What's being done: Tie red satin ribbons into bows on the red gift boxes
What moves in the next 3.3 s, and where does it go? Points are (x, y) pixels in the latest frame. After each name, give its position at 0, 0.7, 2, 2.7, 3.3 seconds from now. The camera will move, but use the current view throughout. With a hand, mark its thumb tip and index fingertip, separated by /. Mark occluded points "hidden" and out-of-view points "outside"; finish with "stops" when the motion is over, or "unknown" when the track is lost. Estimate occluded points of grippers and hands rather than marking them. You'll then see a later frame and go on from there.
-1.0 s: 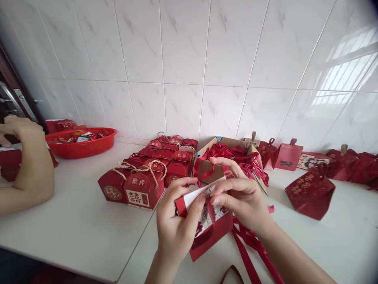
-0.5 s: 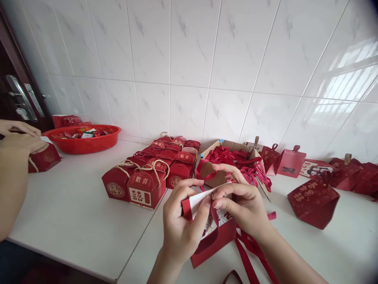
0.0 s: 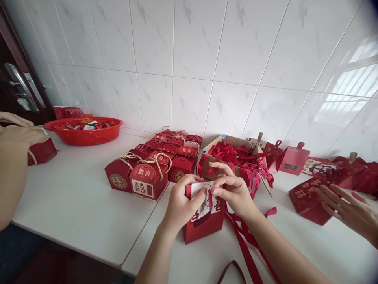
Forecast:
left hand: (205, 188)/(204, 185) (205, 193)/(202, 192) (206, 189)/(201, 192) (208, 187)/(203, 197) (212, 192)/(205, 198)
right hand: (210, 190)/(212, 192) (207, 189)/(209, 191) (209, 184)/(211, 187) (213, 181)/(213, 190) (215, 180)/(221, 168)

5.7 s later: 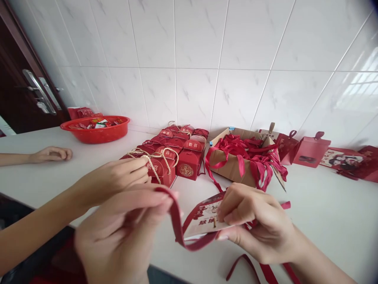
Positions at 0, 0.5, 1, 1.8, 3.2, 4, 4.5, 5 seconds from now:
red gift box with white cartoon couple flap: (208, 219) (212, 222) (218, 223) (217, 214) (220, 200) (228, 208) (223, 213) (223, 213)
short dark red handle strap: (178, 227) (199, 216) (198, 217) (219, 241) (212, 208) (211, 181) (221, 178) (232, 181)
left hand: (175, 198)/(170, 196) (209, 209)/(218, 208) (215, 212)/(219, 213) (222, 237)/(227, 227) (216, 196)/(223, 194) (224, 181)/(206, 172) (228, 185)/(210, 164) (231, 188)/(223, 182)
right hand: (219, 237)/(233, 239) (221, 232)/(234, 229) (224, 231)/(236, 223) (234, 229)/(247, 225) (240, 204)/(260, 205) (231, 193)/(251, 187) (226, 186)/(224, 176) (232, 173)/(233, 175)

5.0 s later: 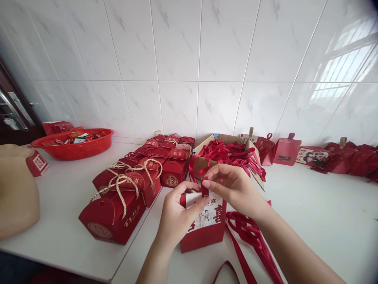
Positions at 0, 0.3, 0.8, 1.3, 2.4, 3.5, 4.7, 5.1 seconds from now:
red gift box with white cartoon couple flap: (203, 222) (205, 224) (205, 226) (206, 225) (296, 189) (288, 176) (288, 176) (292, 170)
short dark red handle strap: (205, 189) (207, 188) (207, 189) (208, 188) (315, 142) hidden hidden hidden
short dark red handle strap: (227, 263) (227, 263) (227, 263) (227, 263) (227, 263) (227, 263) (210, 224) (211, 224)
left hand: (207, 196)/(201, 191) (209, 198)/(205, 192) (211, 199)/(211, 195) (211, 199)/(211, 199) (196, 180)/(196, 179) (226, 253)/(225, 247) (211, 224)/(196, 224) (213, 224)/(195, 224)
right hand: (204, 182)/(206, 184) (207, 181)/(210, 183) (207, 185)/(208, 187) (208, 195)/(207, 188) (311, 138)/(315, 144) (323, 135)/(321, 133) (272, 200)/(271, 201) (285, 176)/(274, 183)

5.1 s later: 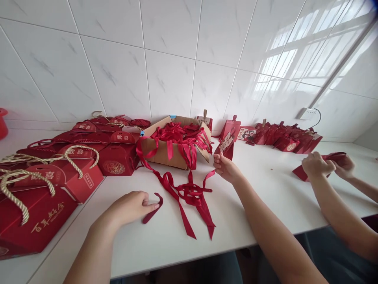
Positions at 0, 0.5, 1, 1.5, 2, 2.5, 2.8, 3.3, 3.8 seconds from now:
red gift box with white cartoon couple flap: (225, 147) (229, 152) (229, 152) (220, 151) stops
right hand: (220, 152)/(214, 159) (251, 151)/(248, 149) unknown

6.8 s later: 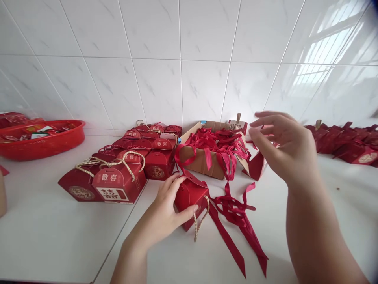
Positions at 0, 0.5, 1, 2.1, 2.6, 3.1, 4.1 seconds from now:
small red gift box with gold rope handle: (191, 202) (177, 229) (184, 215) (182, 217) (150, 262) (188, 213) (194, 226)
red satin ribbon: (220, 225) (217, 222) (224, 212) (272, 146) (267, 165) (247, 229) (247, 229)
red satin ribbon: (182, 169) (182, 169) (182, 169) (182, 169) (182, 169) (182, 169) (214, 222)
left hand: (192, 203)/(186, 177) (167, 239)/(176, 205) (175, 221)/(182, 187) (171, 227)/(179, 194) (129, 275)/(143, 228) (181, 225)/(189, 197) (194, 204)/(199, 204)
right hand: (251, 134)/(250, 132) (202, 204)/(215, 198) (212, 190)/(213, 191) (306, 111)/(302, 114) (287, 119)/(285, 124) (228, 174)/(247, 182) (212, 194)/(221, 199)

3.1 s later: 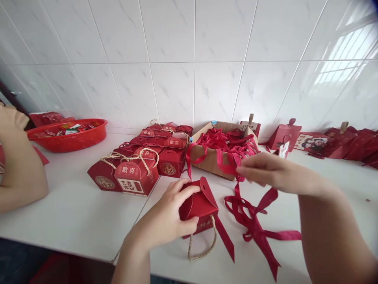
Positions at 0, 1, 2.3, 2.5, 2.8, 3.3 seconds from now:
small red gift box with gold rope handle: (199, 207) (205, 219) (209, 216) (209, 213) (212, 215) (206, 217)
red satin ribbon: (223, 234) (224, 218) (233, 222) (233, 219) (234, 221) (230, 222)
left hand: (192, 217)/(200, 192) (205, 198)/(210, 199) (205, 197)/(199, 178) (209, 195)/(205, 179) (212, 192)/(207, 195) (196, 171)/(194, 176)
right hand: (240, 172)/(260, 181) (223, 191)/(232, 196) (219, 200)/(208, 193) (218, 197)/(211, 192) (215, 191)/(210, 182) (212, 179)/(204, 172)

